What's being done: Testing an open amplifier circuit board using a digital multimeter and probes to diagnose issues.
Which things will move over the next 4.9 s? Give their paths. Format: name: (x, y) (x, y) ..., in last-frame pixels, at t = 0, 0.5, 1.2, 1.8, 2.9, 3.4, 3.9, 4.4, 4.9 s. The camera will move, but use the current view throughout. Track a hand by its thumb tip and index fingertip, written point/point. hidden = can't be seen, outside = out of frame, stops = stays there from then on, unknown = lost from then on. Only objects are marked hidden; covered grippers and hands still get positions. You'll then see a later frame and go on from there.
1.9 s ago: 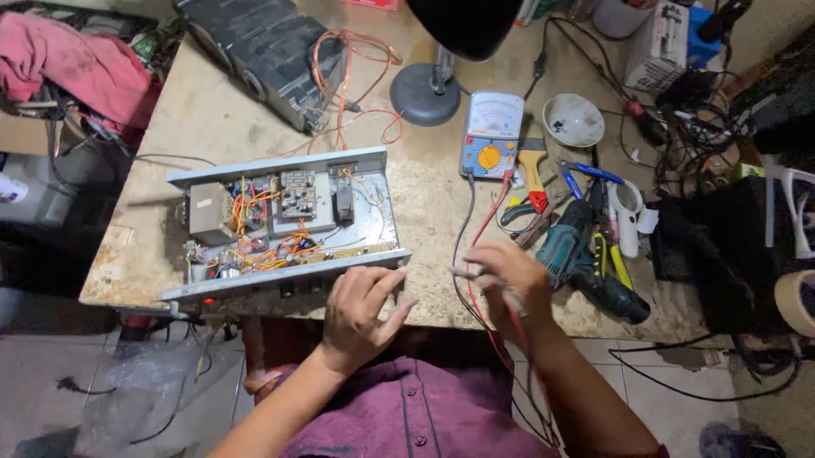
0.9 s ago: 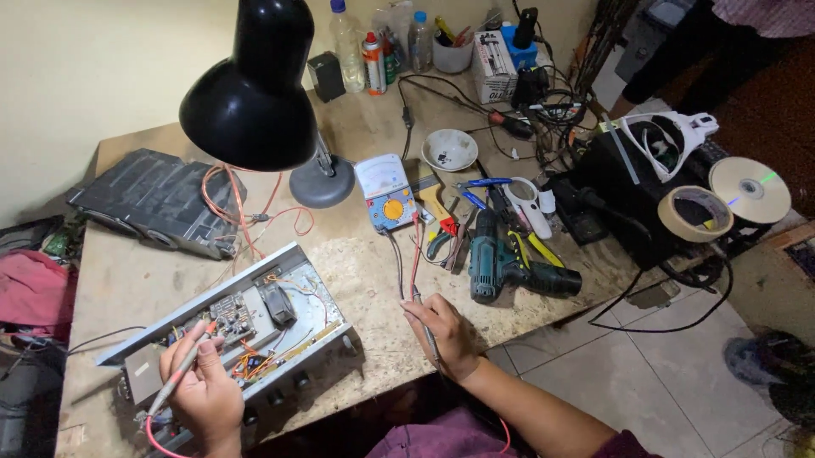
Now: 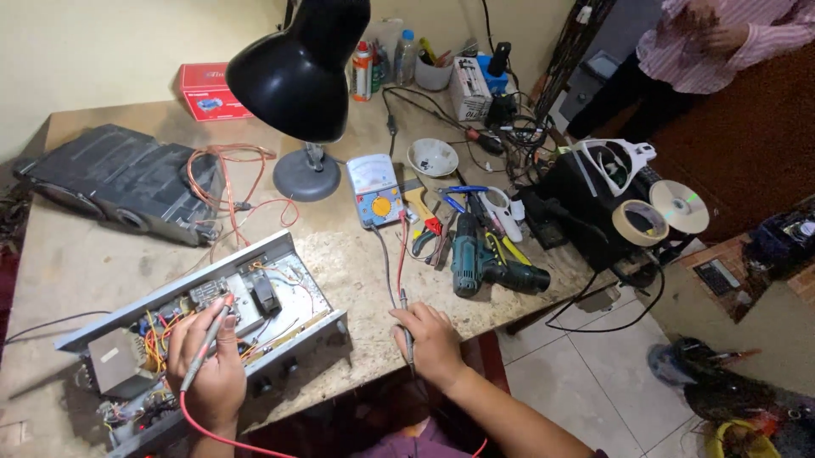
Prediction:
red-tipped test probe with red lead: (204, 349) (204, 344) (169, 357) (175, 357) hidden hidden (190, 351) stops
black-tipped test probe with black lead: (406, 331) (440, 343) (432, 345) (418, 210) (393, 216) (380, 216) (396, 210) (389, 188) (358, 182)
blue analog multimeter with yellow dial: (376, 191) (376, 191) (376, 191) (376, 191) (358, 200) (360, 196) (369, 198) (366, 197) (362, 198)
left hand: (228, 316)/(218, 302) (224, 314)/(218, 301) (188, 331)/(187, 316) (192, 329)/(194, 313) (256, 291)/(247, 280) (262, 292)/(253, 280) (210, 324)/(203, 311) (210, 326)/(206, 311) (213, 324)/(210, 309)
right hand: (396, 329)/(392, 314) (422, 339)/(421, 328) (416, 341)/(412, 332) (405, 205)/(412, 196) (381, 227)/(386, 210) (355, 228)/(378, 206) (369, 222)/(392, 198) (351, 227)/(381, 171) (352, 232)/(341, 166)

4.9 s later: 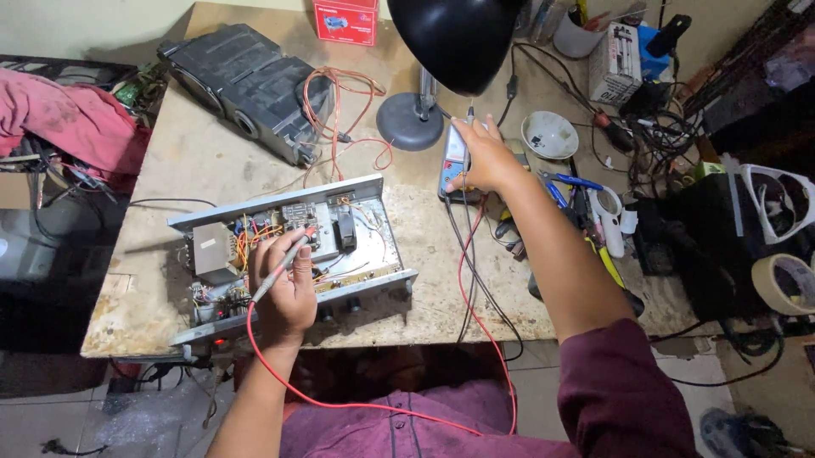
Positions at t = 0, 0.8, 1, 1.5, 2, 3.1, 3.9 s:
right hand: (446, 193)/(455, 121) (452, 191)/(456, 122) (476, 199)/(469, 147) (490, 201)/(476, 158) (450, 190)/(471, 139) (448, 198)/(463, 148) (450, 196)/(464, 146)

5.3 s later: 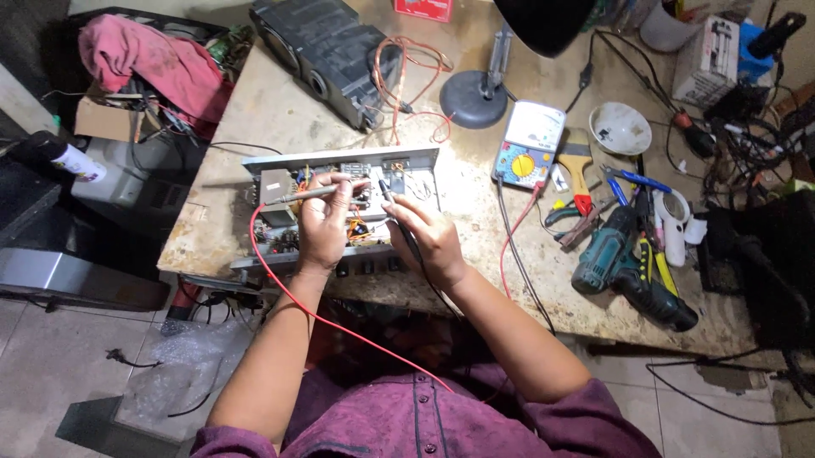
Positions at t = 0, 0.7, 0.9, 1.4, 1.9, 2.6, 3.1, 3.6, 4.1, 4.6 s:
red-tipped test probe with red lead: (309, 193) (301, 205) (296, 208) (299, 212) (311, 212) (306, 214) stops
black-tipped test probe with black lead: (396, 214) (382, 235) (371, 241) (372, 252) stops
left hand: (348, 184)/(353, 181) (356, 197)/(337, 187) (361, 201)/(340, 189) (366, 205)/(346, 199) (370, 210)/(350, 205) stops
right hand: (390, 224)/(384, 210) (387, 251)/(370, 236) (411, 257)/(396, 245) (562, 172)/(563, 164) (551, 163)/(555, 158) stops

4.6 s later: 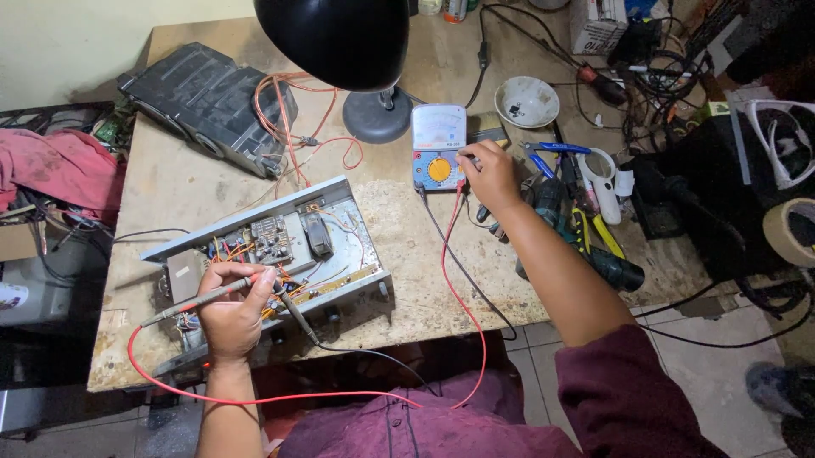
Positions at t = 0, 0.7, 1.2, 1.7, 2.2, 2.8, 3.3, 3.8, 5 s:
red-tipped test probe with red lead: (204, 298) (206, 298) (203, 298) (203, 298) (200, 297) (195, 301) (162, 340) (107, 448) (137, 320)
black-tipped test probe with black lead: (297, 314) (298, 314) (299, 316) (299, 313) (297, 312) (293, 315) (276, 338) (232, 402) (417, 227)
left hand: (273, 271)/(252, 272) (275, 270)/(252, 272) (275, 269)/(252, 272) (276, 268)/(253, 271) (277, 264)/(254, 268) (266, 266)/(246, 270) (230, 296)/(212, 303) (171, 378)/(150, 389) (163, 276)/(147, 277)
right hand: (458, 159)/(459, 152) (463, 154)/(463, 151) (462, 154)/(466, 152) (445, 215)/(450, 207) (491, 312)/(514, 313) (515, 332)/(530, 332) (449, 380)/(450, 353) (420, 383)/(419, 364) (407, 226)/(409, 213)

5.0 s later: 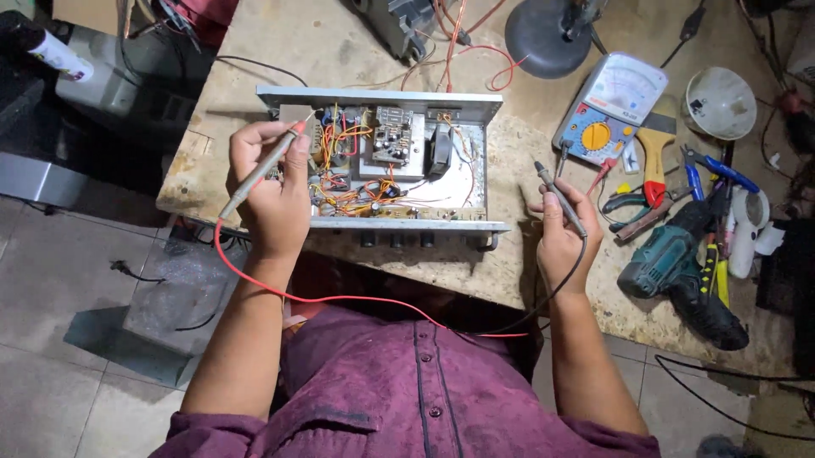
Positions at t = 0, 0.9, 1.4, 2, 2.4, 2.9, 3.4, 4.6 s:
black-tipped test probe with black lead: (560, 200) (553, 134) (550, 136) (546, 134) (547, 136) (548, 136) (548, 135) (663, 157)
left hand: (300, 136)/(284, 130) (291, 139)/(288, 130) (302, 139)/(301, 135) (309, 140)/(310, 139) (310, 140)/(309, 141) (308, 139)/(308, 137) (303, 144)/(305, 144) (298, 155)/(297, 150)
right hand: (551, 194)/(558, 181) (548, 129)/(545, 118) (544, 131)/(541, 120) (542, 131)/(539, 120) (542, 132)/(539, 120) (543, 131)/(541, 119) (542, 130)/(540, 119) (654, 135)/(664, 135)

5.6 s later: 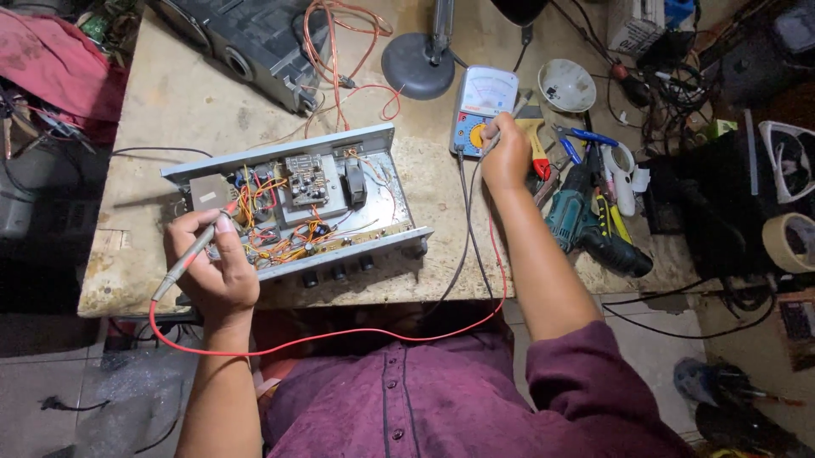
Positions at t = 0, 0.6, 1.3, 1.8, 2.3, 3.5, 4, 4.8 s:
red-tipped test probe with red lead: (190, 254) (201, 250) (200, 250) (196, 253) (195, 250) (196, 248) (192, 246) (196, 237)
black-tipped test probe with black lead: (503, 129) (467, 134) (479, 118) (500, 131) (498, 132) (498, 139) stops
right hand: (484, 131)/(491, 137) (475, 151)/(484, 151) (481, 131)/(483, 139) (472, 137)/(491, 143) (477, 140)/(490, 146) (485, 142)/(484, 146) (490, 140)/(486, 146) (488, 150)/(484, 151)

